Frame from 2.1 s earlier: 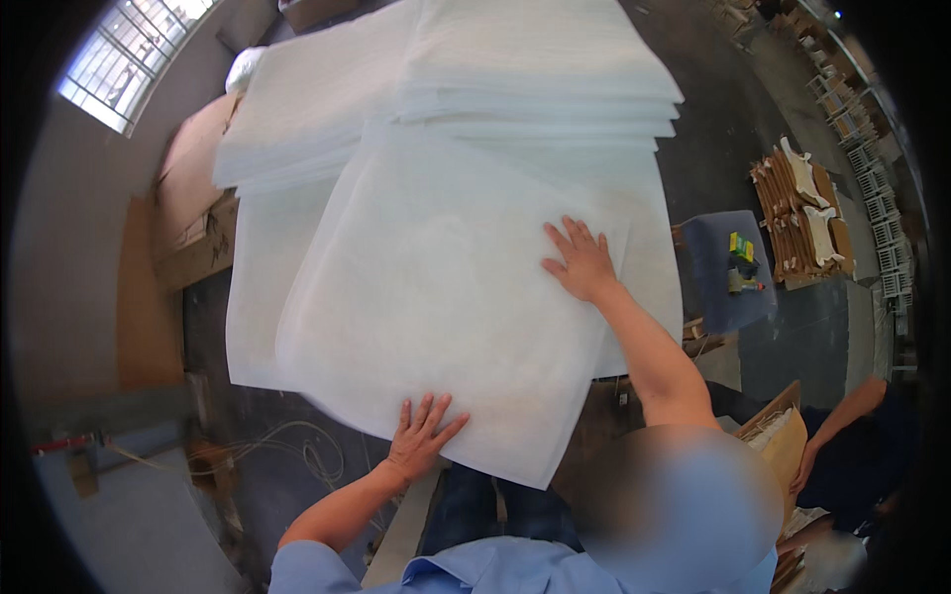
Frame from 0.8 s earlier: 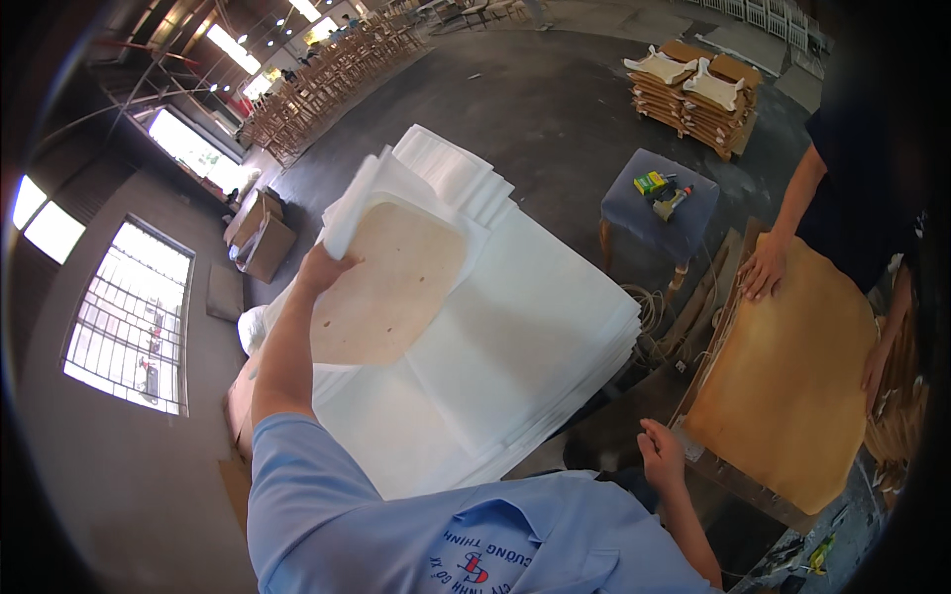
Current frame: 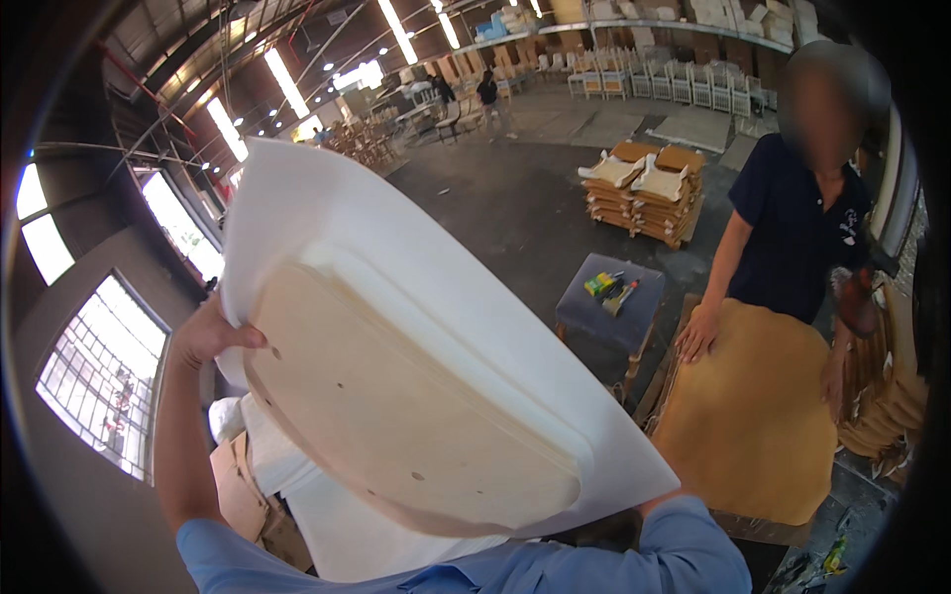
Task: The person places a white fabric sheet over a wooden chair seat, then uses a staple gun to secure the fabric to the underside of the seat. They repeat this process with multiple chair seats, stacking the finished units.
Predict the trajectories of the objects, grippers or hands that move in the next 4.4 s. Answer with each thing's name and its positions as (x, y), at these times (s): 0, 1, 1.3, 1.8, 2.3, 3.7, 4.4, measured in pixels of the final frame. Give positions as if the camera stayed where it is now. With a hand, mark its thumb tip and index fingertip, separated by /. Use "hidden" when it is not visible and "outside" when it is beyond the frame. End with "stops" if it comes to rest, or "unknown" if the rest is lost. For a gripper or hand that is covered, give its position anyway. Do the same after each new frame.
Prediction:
wooden chair seat board: (398, 408) (596, 314) (703, 358) (782, 354) (786, 352) (755, 406) (756, 412)
white padding sheet: (423, 312) (616, 477) (644, 492) (740, 468) (760, 450) (730, 510) (721, 500)
left hand: (266, 339)/(267, 289) (588, 435)/(604, 427) (580, 393)/(590, 390) (643, 370)/(646, 366) (679, 334)/(686, 335) (680, 447)/(671, 446) (654, 447)/(649, 435)
right hand: (557, 361)/(538, 363) (701, 408)/(685, 410) (786, 466)/(766, 442) (849, 437)/(833, 426) (850, 422)/(833, 408) (812, 474)/(814, 467) (794, 475)/(808, 469)

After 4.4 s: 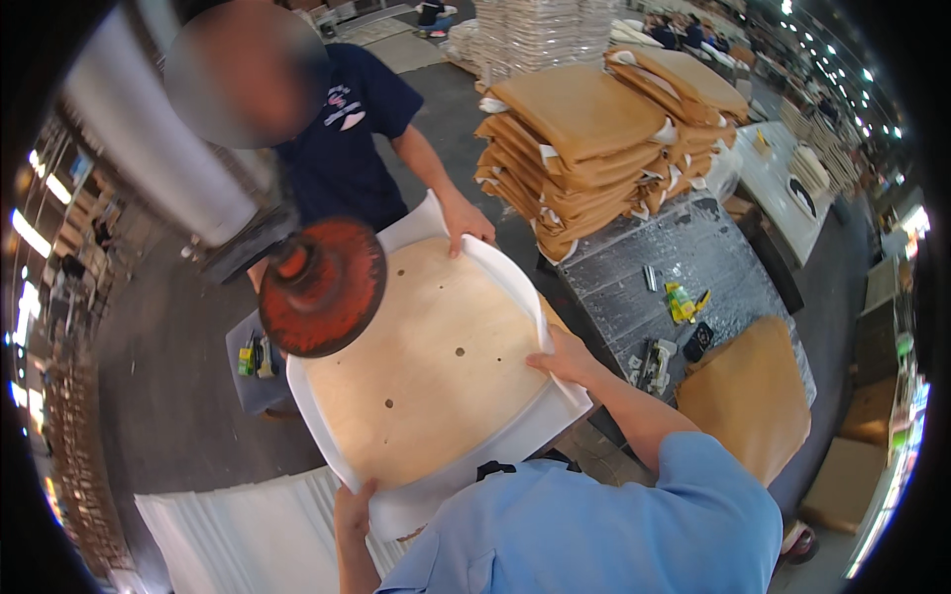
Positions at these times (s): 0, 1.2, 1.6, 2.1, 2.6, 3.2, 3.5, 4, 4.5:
tan leather seat cover: (553, 315) (553, 315) (553, 315) (553, 315) (511, 268) (541, 278) (497, 459) (498, 446) (498, 446)
left hand: (375, 480)/(366, 468) (376, 476)/(363, 473) (382, 470)/(366, 474) (384, 471)/(370, 474) (355, 479)/(356, 475) (367, 466)/(378, 480) (352, 474)/(369, 477) (323, 443)/(328, 451) (421, 442)/(401, 407)
right hand: (527, 360)/(543, 329) (537, 358)/(553, 336) (540, 355)/(555, 332) (545, 358)/(559, 335) (570, 325)/(566, 331) (579, 325)/(583, 333) (561, 333)/(575, 343) (509, 328)/(511, 321) (476, 388)/(463, 356)

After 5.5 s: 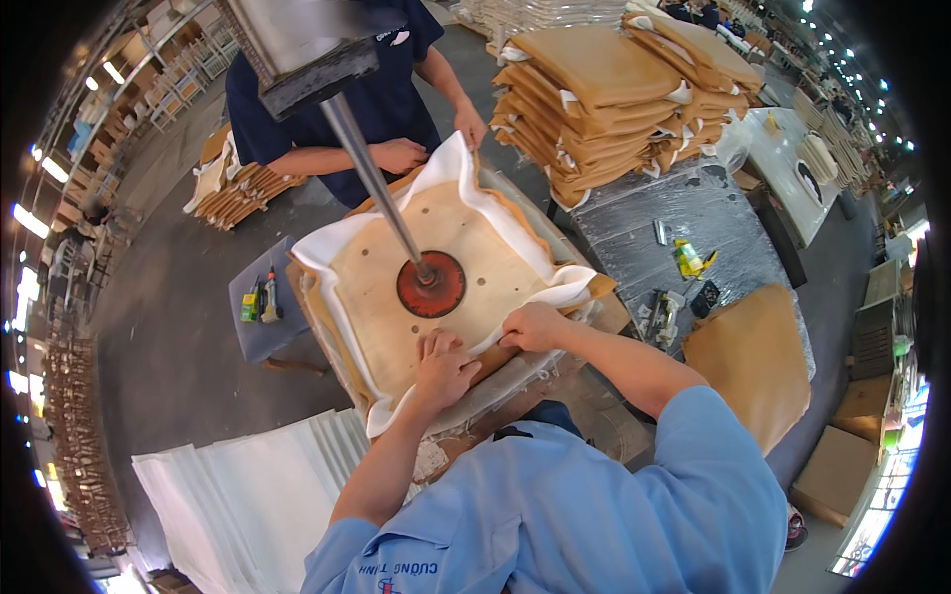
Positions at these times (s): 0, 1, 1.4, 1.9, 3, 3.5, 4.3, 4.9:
white padding sheet: (498, 330) (488, 368) stops
tan leather seat cover: (493, 356) (517, 384) (509, 380) (500, 384) (467, 401) (551, 325) stops
left hand: (477, 366)/(470, 361) (564, 331)/(587, 336) (562, 315)/(585, 340) (392, 443)/(391, 445) (390, 425)/(402, 447) (447, 401)/(486, 414) (432, 410)/(466, 419) (462, 402)/(481, 411)
right hand: (503, 345)/(511, 340) (574, 318)/(590, 335) (578, 302)/(593, 321) (594, 330)/(589, 341) (406, 423)/(417, 451) (525, 343)/(513, 378) (544, 318)/(546, 357) (628, 295)/(619, 314)

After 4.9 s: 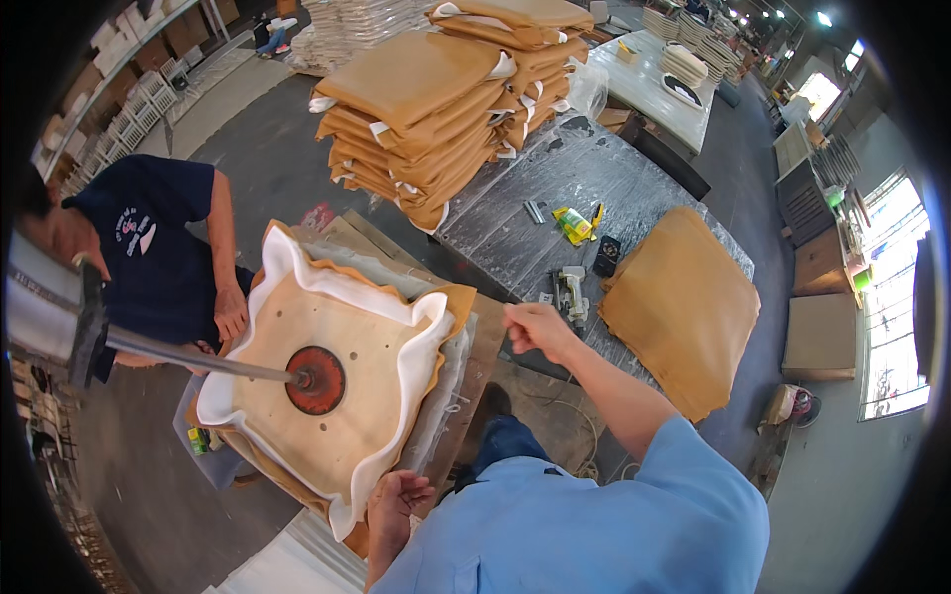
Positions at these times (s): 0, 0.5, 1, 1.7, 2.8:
tan leather seat cover: (431, 379) (431, 379) (431, 379) (411, 428) (395, 465)
pneumatic staple gun: (569, 297) (568, 300) (576, 304) (524, 394) (439, 384)
left hand: (388, 474)/(410, 475) (459, 477)/(463, 475) (448, 438)/(430, 426) (429, 408)/(418, 404) (422, 391)/(417, 393)
right hand: (509, 306)/(508, 327) (569, 304)/(577, 301) (567, 304)/(577, 292) (519, 405)/(516, 388) (435, 394)/(444, 387)

